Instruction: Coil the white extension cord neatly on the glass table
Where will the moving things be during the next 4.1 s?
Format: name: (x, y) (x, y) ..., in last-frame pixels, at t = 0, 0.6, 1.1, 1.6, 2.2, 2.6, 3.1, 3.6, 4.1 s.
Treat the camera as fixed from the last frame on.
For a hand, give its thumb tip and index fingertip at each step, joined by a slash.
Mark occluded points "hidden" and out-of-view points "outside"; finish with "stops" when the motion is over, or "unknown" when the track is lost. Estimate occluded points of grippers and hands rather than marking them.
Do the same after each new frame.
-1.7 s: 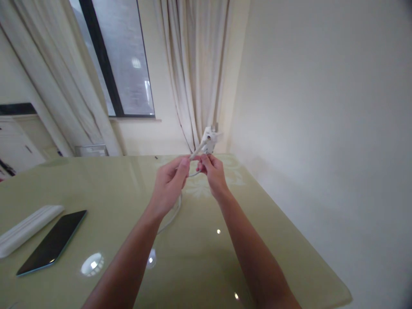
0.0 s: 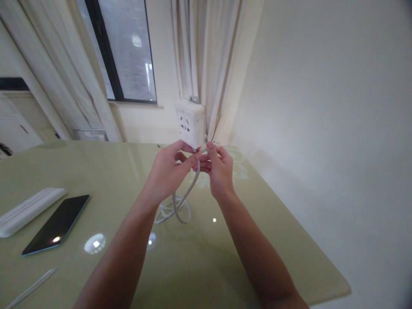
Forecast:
white extension cord with socket block: (191, 176) (184, 179) (188, 181) (178, 183) (177, 184) (182, 180) (188, 182) (191, 180) (202, 171)
left hand: (204, 156)/(198, 154) (190, 149)/(190, 153) (195, 154)/(195, 160) (185, 154)/(186, 151) (184, 149)/(185, 150) (179, 143)/(182, 147) (184, 145)/(183, 145) (149, 153)/(142, 155) (131, 133)/(141, 141)
right hand: (209, 140)/(207, 151) (185, 166)/(195, 138) (195, 174)/(197, 174) (188, 178)/(178, 166) (194, 172)/(181, 154) (190, 166)/(181, 159) (190, 165)/(182, 162) (198, 153)/(188, 160) (209, 149)/(205, 152)

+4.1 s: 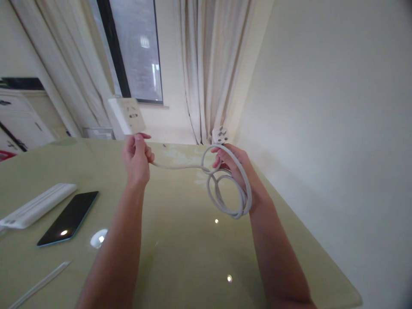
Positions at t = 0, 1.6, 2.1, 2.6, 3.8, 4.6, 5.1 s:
white extension cord with socket block: (209, 172) (229, 176) (211, 165) (202, 163) (177, 177) (166, 188) (140, 177)
left hand: (141, 133)/(149, 141) (228, 193)/(220, 193) (202, 170)/(201, 167) (201, 167)/(200, 157) (185, 169)/(182, 176) (174, 201)/(170, 181) (151, 188)/(146, 175)
right hand: (217, 150)/(212, 153) (239, 142)/(241, 141) (224, 145)/(222, 145) (212, 151)/(209, 155) (192, 167)/(191, 167) (180, 190)/(174, 185) (209, 198)/(207, 195)

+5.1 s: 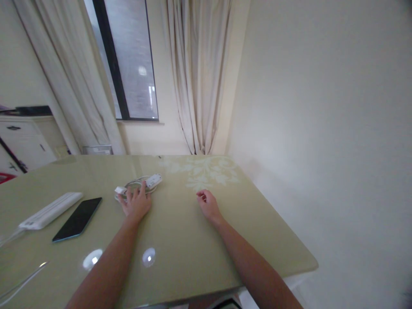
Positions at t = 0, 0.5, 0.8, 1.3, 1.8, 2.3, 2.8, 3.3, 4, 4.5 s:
white extension cord with socket block: (138, 184) (137, 186) (141, 188) (168, 187) (192, 193) (200, 196) (198, 191) (188, 191) (188, 196) (185, 195)
left hand: (148, 193)/(144, 182) (148, 193)/(140, 190) (150, 191)/(147, 193) (151, 178)/(158, 191) (169, 182)/(172, 194) (170, 186)/(172, 181) (188, 196)/(185, 203) (176, 188)/(178, 190) (183, 192)/(187, 191) (187, 195)/(185, 194)
right hand: (198, 198)/(196, 195) (199, 198)/(196, 196) (198, 197)/(196, 195) (191, 189)/(195, 181) (207, 181)/(205, 185) (217, 175)/(215, 190) (217, 178)/(213, 187) (201, 184)/(199, 190) (194, 193)/(190, 196) (188, 199)/(183, 198)

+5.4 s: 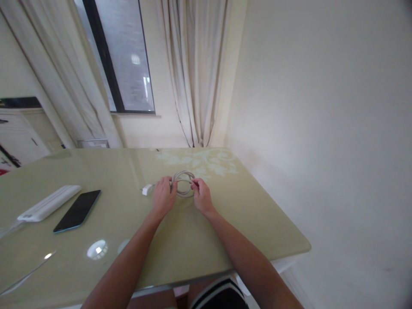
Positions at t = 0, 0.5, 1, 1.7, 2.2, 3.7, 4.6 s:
right hand: (192, 184)/(190, 183) (183, 189)/(181, 194) (188, 186)/(186, 192) (212, 172)/(212, 175) (206, 176)/(209, 178) (190, 188)/(192, 187) (198, 184)/(205, 175)

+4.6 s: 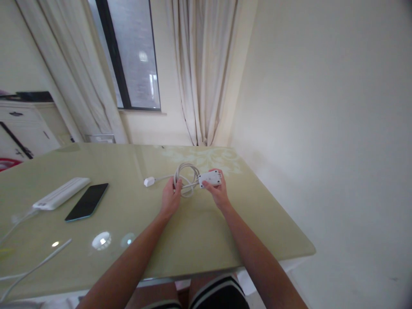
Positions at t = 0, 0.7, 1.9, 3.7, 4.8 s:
white extension cord with socket block: (188, 179) (195, 182) (193, 189) (215, 185) (192, 185)
left hand: (181, 179)/(181, 186) (185, 183)/(188, 175) (149, 178)/(139, 179) (190, 191)/(184, 194) (189, 182)/(192, 172)
right hand: (203, 183)/(210, 173) (192, 190)/(198, 179) (221, 174)/(220, 179) (261, 171)/(251, 180) (212, 181)/(202, 192)

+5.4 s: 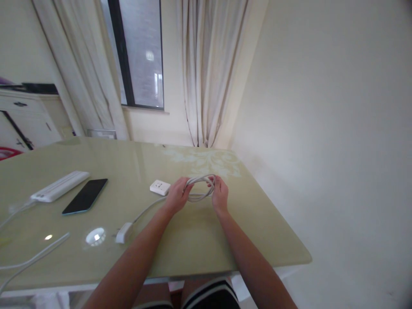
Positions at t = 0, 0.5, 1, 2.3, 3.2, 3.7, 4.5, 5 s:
white extension cord with socket block: (193, 189) (191, 193) (192, 193) (191, 184) (192, 184) (191, 181) (195, 185) (196, 183)
left hand: (191, 183)/(192, 184) (194, 189)/(195, 187) (194, 186)/(194, 186) (181, 177)/(181, 179) (186, 185)/(187, 185) (177, 179)/(183, 174) (189, 183)/(188, 197) (188, 181)/(185, 192)
right hand: (219, 176)/(210, 178) (194, 192)/(192, 186) (200, 189)/(197, 183) (228, 177)/(228, 175) (203, 182)/(201, 175) (219, 175)/(216, 176) (220, 176)/(218, 176) (230, 173)/(228, 177)

